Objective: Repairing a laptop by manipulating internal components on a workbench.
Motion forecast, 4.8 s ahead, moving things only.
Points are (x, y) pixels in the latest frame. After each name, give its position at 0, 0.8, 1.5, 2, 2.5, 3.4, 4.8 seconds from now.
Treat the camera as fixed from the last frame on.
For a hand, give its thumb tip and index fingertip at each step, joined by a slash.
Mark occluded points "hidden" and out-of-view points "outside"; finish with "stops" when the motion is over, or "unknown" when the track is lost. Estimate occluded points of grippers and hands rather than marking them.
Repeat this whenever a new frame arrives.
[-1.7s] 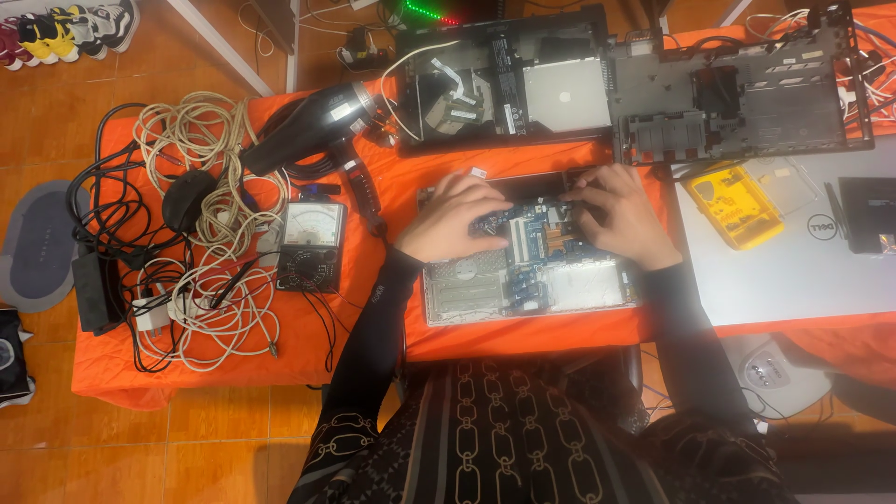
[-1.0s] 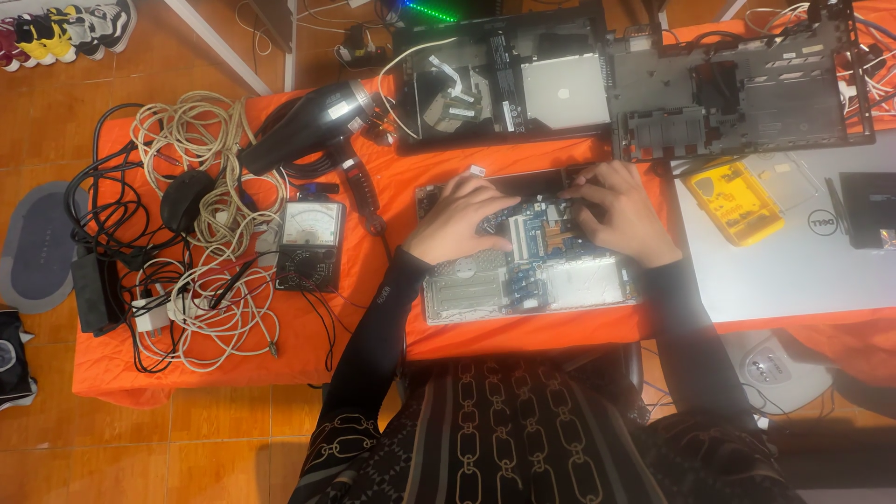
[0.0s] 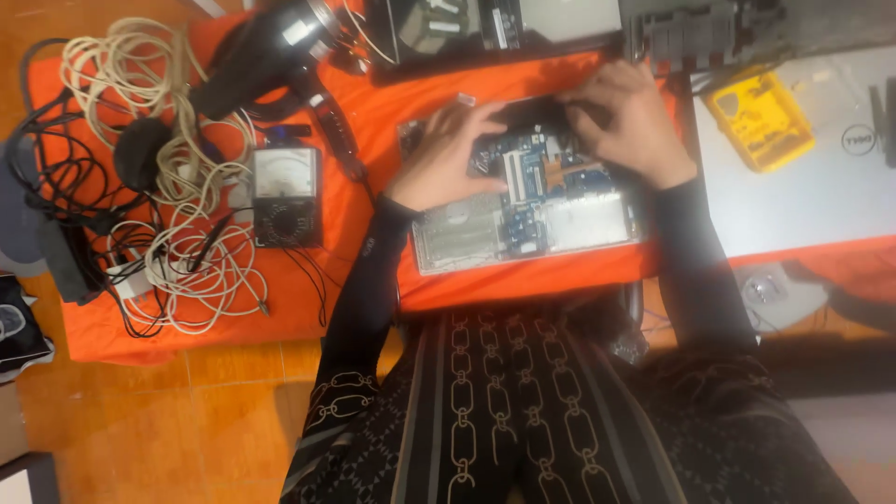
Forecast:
left hand: (503, 190)/(499, 99) (504, 191)/(506, 117) (501, 200)/(507, 136) (449, 135)/(451, 97) (449, 177)/(445, 135) (483, 213)/(487, 145) (512, 221)/(514, 153)
right hand: (578, 118)/(569, 106) (555, 142)/(555, 127) (553, 141)/(555, 130) (555, 148)/(556, 141) (546, 149)/(554, 145) stops

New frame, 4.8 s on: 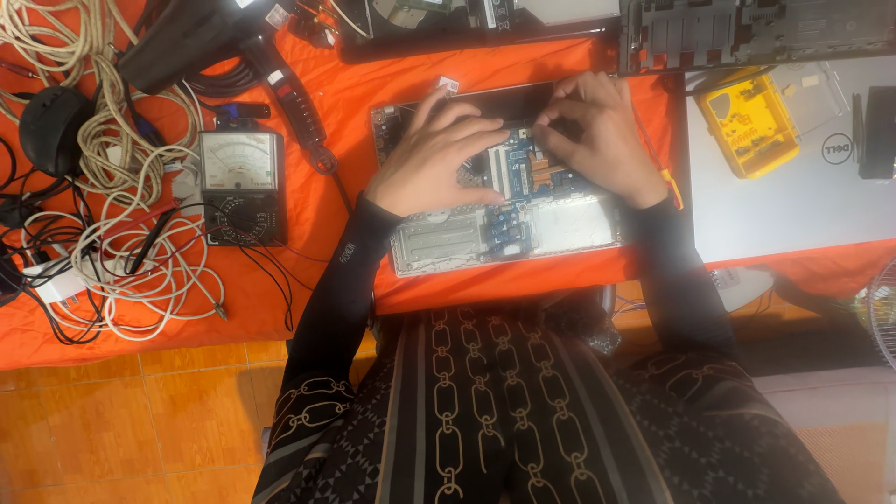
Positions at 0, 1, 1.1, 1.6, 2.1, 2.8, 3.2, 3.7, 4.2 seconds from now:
left hand: (501, 211)/(504, 134) (499, 211)/(503, 134) (499, 209)/(502, 135) (500, 207)/(504, 135) (508, 153)/(510, 120) (535, 132)/(538, 129) (546, 131)/(540, 124) (548, 132)/(547, 111) (452, 98)/(448, 84)
right hand: (539, 136)/(544, 125) (532, 138)/(538, 129) (531, 138)/(538, 130) (555, 116)/(561, 110) (615, 58)/(613, 55) (598, 56)/(600, 49) (590, 60)/(590, 55) (595, 60)/(596, 52) (582, 146)/(587, 136)

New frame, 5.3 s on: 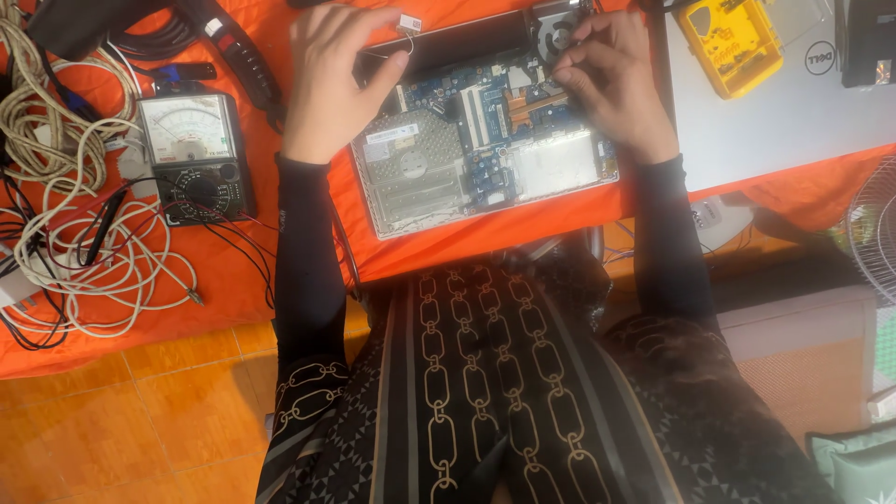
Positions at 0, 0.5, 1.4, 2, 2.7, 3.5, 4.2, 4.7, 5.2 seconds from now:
small white wireless card with wire: (409, 24) (409, 24) (409, 24) (409, 24) (398, 85) (379, 70) (390, 88) stops
left hand: (395, 59)/(391, 22) (391, 58)/(386, 8) (363, 58)/(361, 32) (390, 56)/(380, 58) (398, 106)/(372, 99) (389, 90)/(389, 38) (386, 101)/(386, 38) (388, 106)/(387, 45) (385, 104)/(390, 34)
right hand: (562, 80)/(567, 77) (563, 83)/(571, 77) (570, 80)/(577, 79) (519, 1)/outside (519, 21)/(519, 21) (521, 19)/(524, 19) (537, 7)/(533, 8) stops

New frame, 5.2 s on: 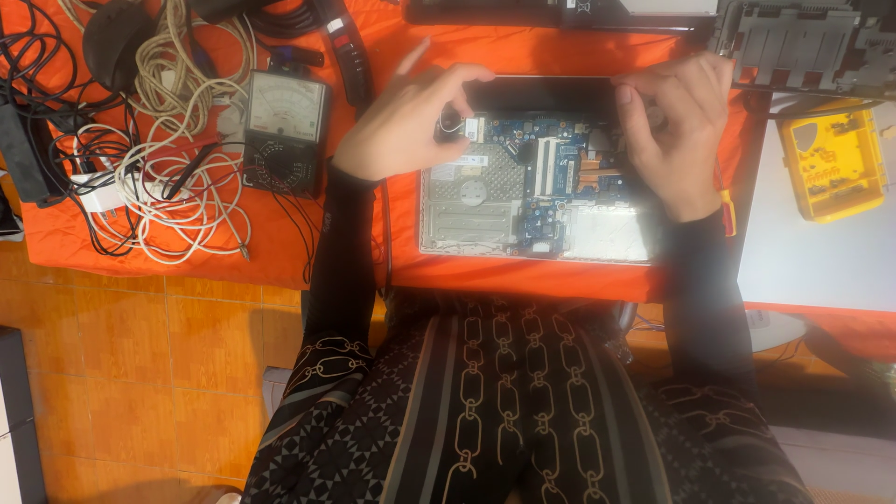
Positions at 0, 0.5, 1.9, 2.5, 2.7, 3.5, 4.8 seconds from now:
yellow and red screwdriver: (725, 195) (725, 195) (725, 195) (725, 195) (725, 195) outside outside
small white wireless card with wire: (473, 129) (476, 128) (472, 131) (463, 100) stops
left hand: (462, 136)/(487, 78) (462, 139)/(485, 90) (461, 119)/(455, 114) (469, 109)/(468, 98) (472, 107)/(470, 94) (458, 106)/(462, 84) (445, 107)/(447, 87)
right hand: (629, 92)/(625, 94) (630, 95)/(625, 92) (634, 90)/(629, 95) (742, 190)/(743, 183) (721, 211)/(737, 201) outside outside

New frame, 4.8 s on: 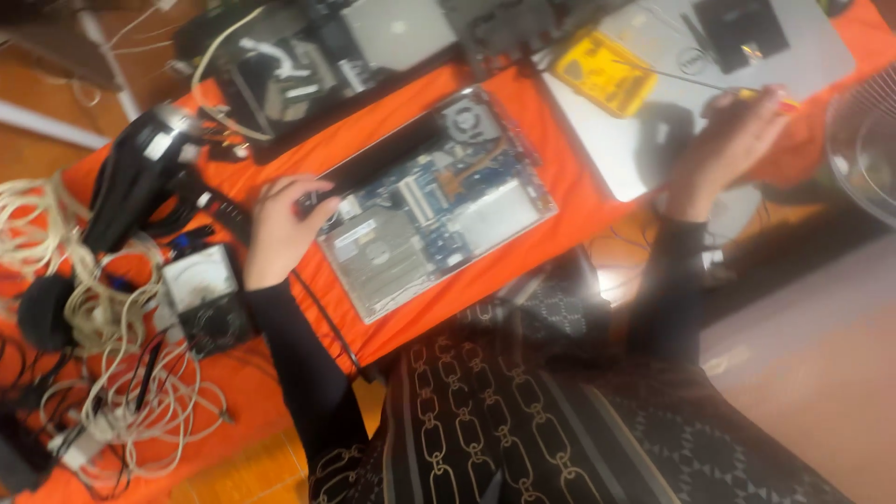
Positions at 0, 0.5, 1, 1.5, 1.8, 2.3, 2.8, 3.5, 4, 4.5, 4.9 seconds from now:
yellow and red screwdriver: (728, 91) (715, 82) (702, 79) (701, 82) (704, 79) (699, 87) (695, 83) (704, 77) (702, 65) (705, 57) (706, 38)
left hand: (334, 202)/(328, 188) (333, 187)/(325, 167) (331, 179)/(323, 159) (330, 178)/(319, 159) (329, 179)/(317, 161) (327, 178)/(315, 160) (325, 177)/(312, 158) (327, 173)/(315, 153) (332, 167)/(321, 147) (331, 168)/(322, 146) (330, 170)/(316, 141)
right hand: (779, 96)/(759, 94) (760, 85)/(737, 91) (740, 86)/(725, 92) (740, 91)/(732, 96) (740, 88)/(734, 95) (732, 95)/(724, 105) (730, 93)/(723, 101) (740, 85)/(734, 88) (736, 68)/(724, 79) (739, 59)/(726, 64) (757, 32)/(738, 32)

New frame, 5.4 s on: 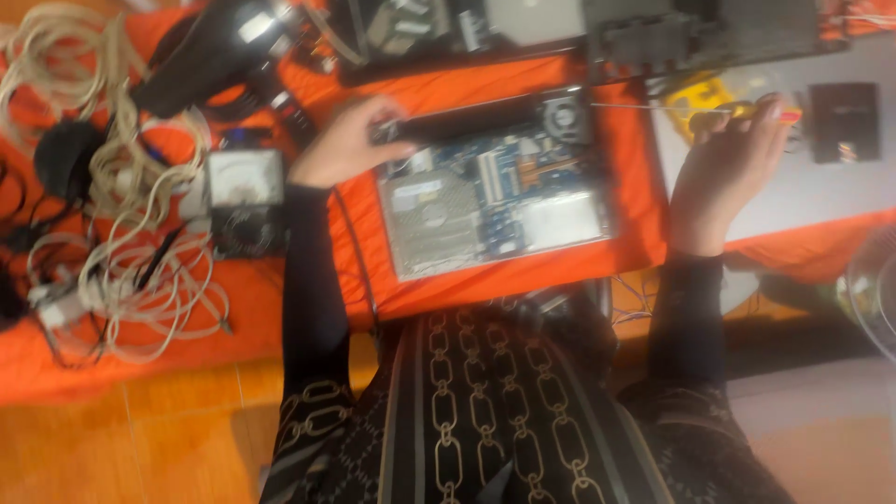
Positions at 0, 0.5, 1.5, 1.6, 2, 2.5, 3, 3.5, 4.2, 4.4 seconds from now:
yellow and red screwdriver: (707, 111) (566, 94) (516, 127) (517, 127) (520, 122) (506, 126) stops
left hand: (409, 153)/(406, 121) (415, 158)/(408, 127) (410, 153)/(402, 126) (411, 152)/(402, 124) (411, 153)/(402, 125) (412, 154)/(401, 127) (413, 154)/(402, 127) (413, 154)/(403, 128) (409, 173)/(403, 152) (407, 173)/(403, 154)
right hand: (784, 108)/(755, 107) (622, 62)/(608, 75) (536, 108)/(533, 118) (537, 109)/(536, 117) (542, 105)/(538, 111) (531, 110)/(529, 115) (529, 113)/(526, 118) stops

